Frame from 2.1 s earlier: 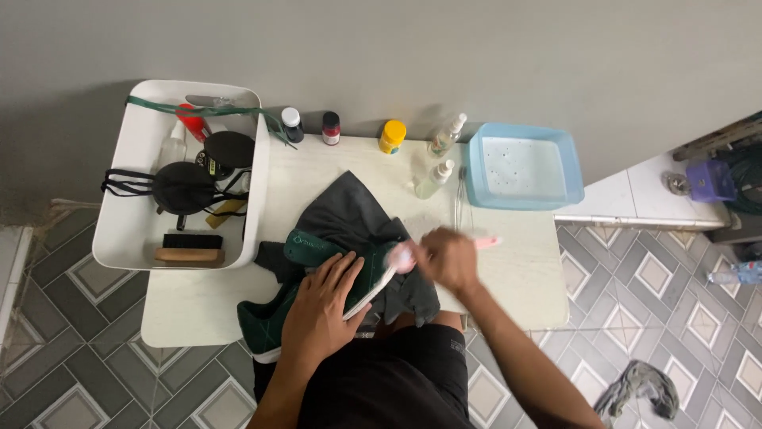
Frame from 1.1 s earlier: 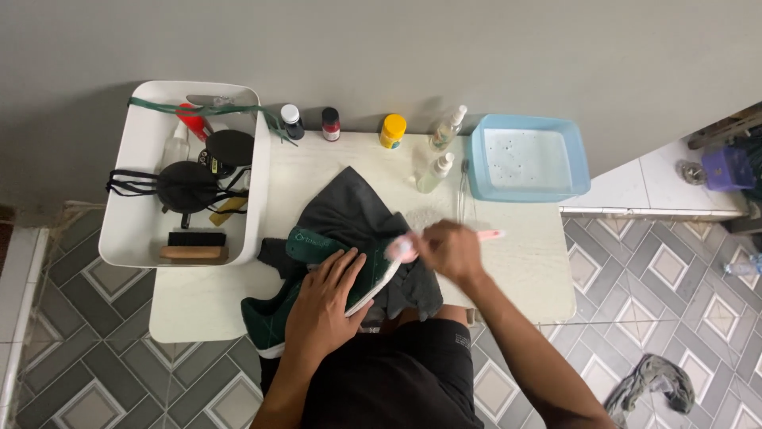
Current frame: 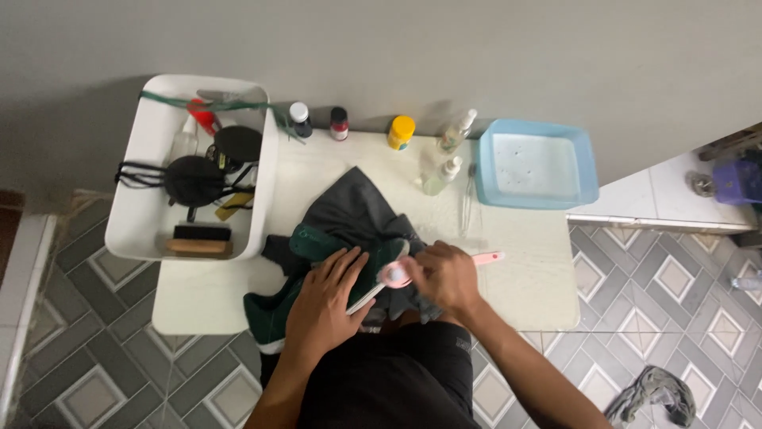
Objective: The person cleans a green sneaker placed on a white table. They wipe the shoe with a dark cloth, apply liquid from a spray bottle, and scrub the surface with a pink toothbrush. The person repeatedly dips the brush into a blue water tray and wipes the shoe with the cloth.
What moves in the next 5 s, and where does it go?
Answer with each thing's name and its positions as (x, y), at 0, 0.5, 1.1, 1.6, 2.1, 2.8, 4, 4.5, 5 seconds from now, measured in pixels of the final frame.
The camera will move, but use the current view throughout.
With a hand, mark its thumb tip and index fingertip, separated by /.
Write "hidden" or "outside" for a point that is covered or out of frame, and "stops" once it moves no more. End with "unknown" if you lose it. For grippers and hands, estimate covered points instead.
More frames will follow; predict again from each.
pink long-handled brush: (443, 266) (451, 255) (445, 259) (462, 244) (444, 253) (456, 258) (463, 236) (457, 241) (446, 256)
right hand: (406, 257)/(420, 275) (416, 245)/(434, 260) (406, 250)/(427, 265) (424, 229)/(443, 247) (415, 236)/(430, 260) (429, 235)/(438, 261) (424, 227)/(440, 236) (423, 227)/(440, 239) (409, 249)/(428, 263)

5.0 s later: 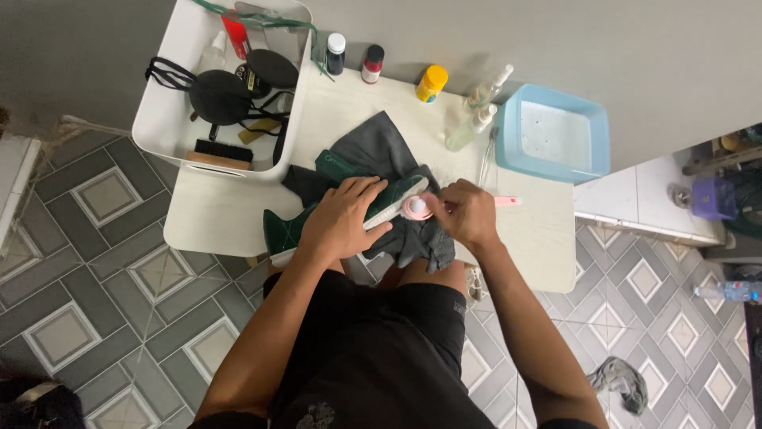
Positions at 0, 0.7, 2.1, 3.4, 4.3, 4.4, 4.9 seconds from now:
pink long-handled brush: (462, 204) (469, 192) (452, 193) (486, 173) (484, 172) (467, 184) (535, 178)
right hand: (426, 193)/(442, 209) (450, 180)/(457, 192) (419, 182)/(432, 201) (446, 166)/(463, 185) (436, 171)/(453, 190) (418, 181)/(433, 204) (533, 164)/(516, 175)

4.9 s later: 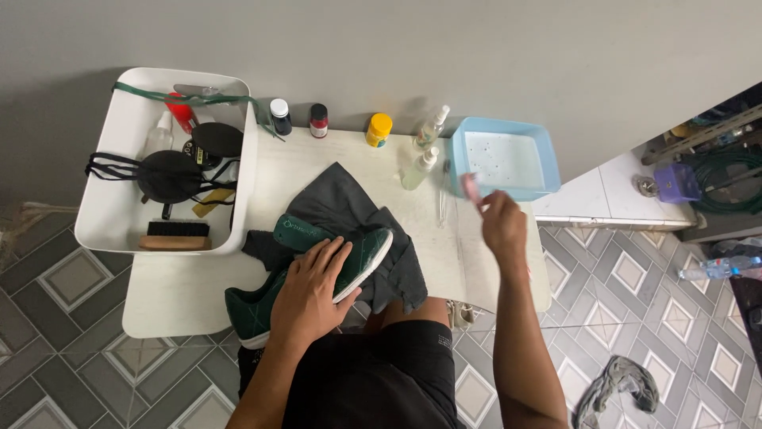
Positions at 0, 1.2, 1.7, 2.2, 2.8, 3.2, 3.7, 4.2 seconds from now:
pink long-handled brush: (489, 217) (505, 223) (508, 232) stops
left hand: (357, 288)/(349, 244) (355, 292)/(349, 249) (356, 293)/(351, 249) (353, 297)/(340, 235) (357, 300)/(342, 236) (358, 298)/(340, 235) (357, 296)/(340, 233) (354, 295)/(332, 236)
right hand: (490, 198)/(477, 208) (498, 242)/(511, 227) (402, 283)/(406, 276) (355, 275)/(350, 272) (365, 290)/(355, 293) (387, 273)/(368, 276) (384, 264)/(370, 266) (390, 274)/(403, 236)

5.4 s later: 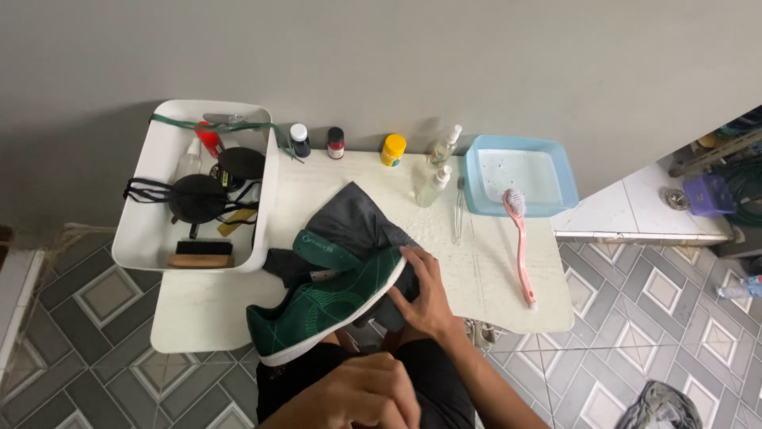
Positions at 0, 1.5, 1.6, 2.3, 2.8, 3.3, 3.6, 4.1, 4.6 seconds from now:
pink long-handled brush: (522, 247) (522, 247) (522, 247) (522, 247) (525, 244) (528, 198) (521, 195) (546, 223) (548, 233)
left hand: outside (384, 301)/(378, 259) (388, 306)/(381, 265) (384, 303)/(377, 263) stops
right hand: (389, 289)/(402, 249) (413, 253)/(395, 244) (414, 263)/(401, 254) (460, 270)/(461, 257) (517, 245)/(519, 235) (505, 188)/(512, 200) (514, 199)/(511, 200) (540, 212)/(533, 198) (541, 223)/(544, 204)

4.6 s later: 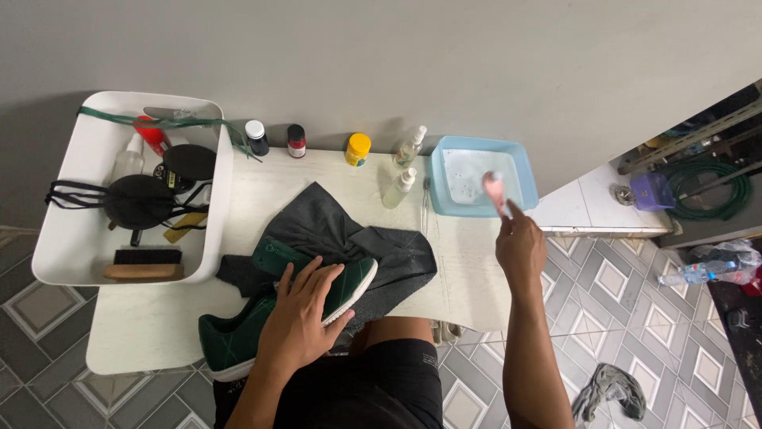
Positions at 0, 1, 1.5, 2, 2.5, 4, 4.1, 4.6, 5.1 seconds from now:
pink long-handled brush: (513, 230) (407, 266) (425, 250) (400, 271) (420, 249) (408, 310) (406, 322) (414, 305) (412, 304)
right hand: (506, 220)/(510, 202) (388, 255)/(406, 278) (416, 232)/(427, 259) (383, 253)/(398, 280) (408, 235)/(418, 257) (393, 293)/(387, 273) (385, 313)/(374, 283) (397, 293)/(381, 269) (395, 292)/(381, 282)

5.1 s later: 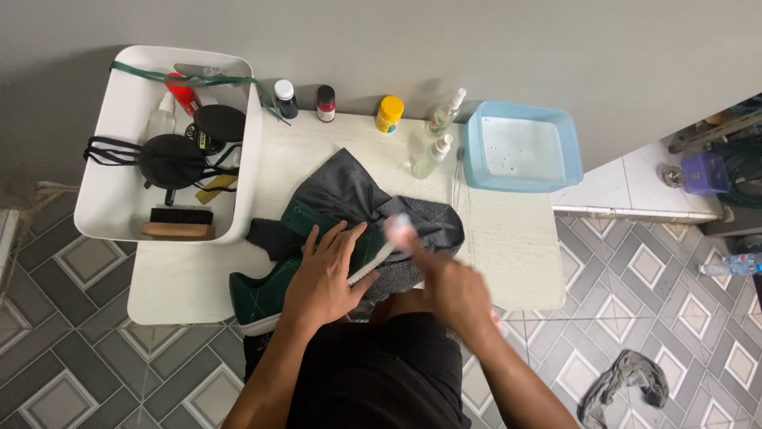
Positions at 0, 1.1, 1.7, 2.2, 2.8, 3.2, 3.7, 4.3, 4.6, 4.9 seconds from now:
pink long-handled brush: (443, 275) (425, 296) (423, 298) (438, 269) (434, 263) (410, 298) (436, 267) stops
right hand: (423, 264)/(410, 253) (405, 282)/(392, 263) (397, 287)/(393, 283) (425, 261)/(419, 238) (425, 256)/(416, 233) (397, 280)/(386, 260) (428, 262)/(417, 238) (425, 262)/(417, 240) (417, 262)/(408, 246) (424, 256)/(416, 239)

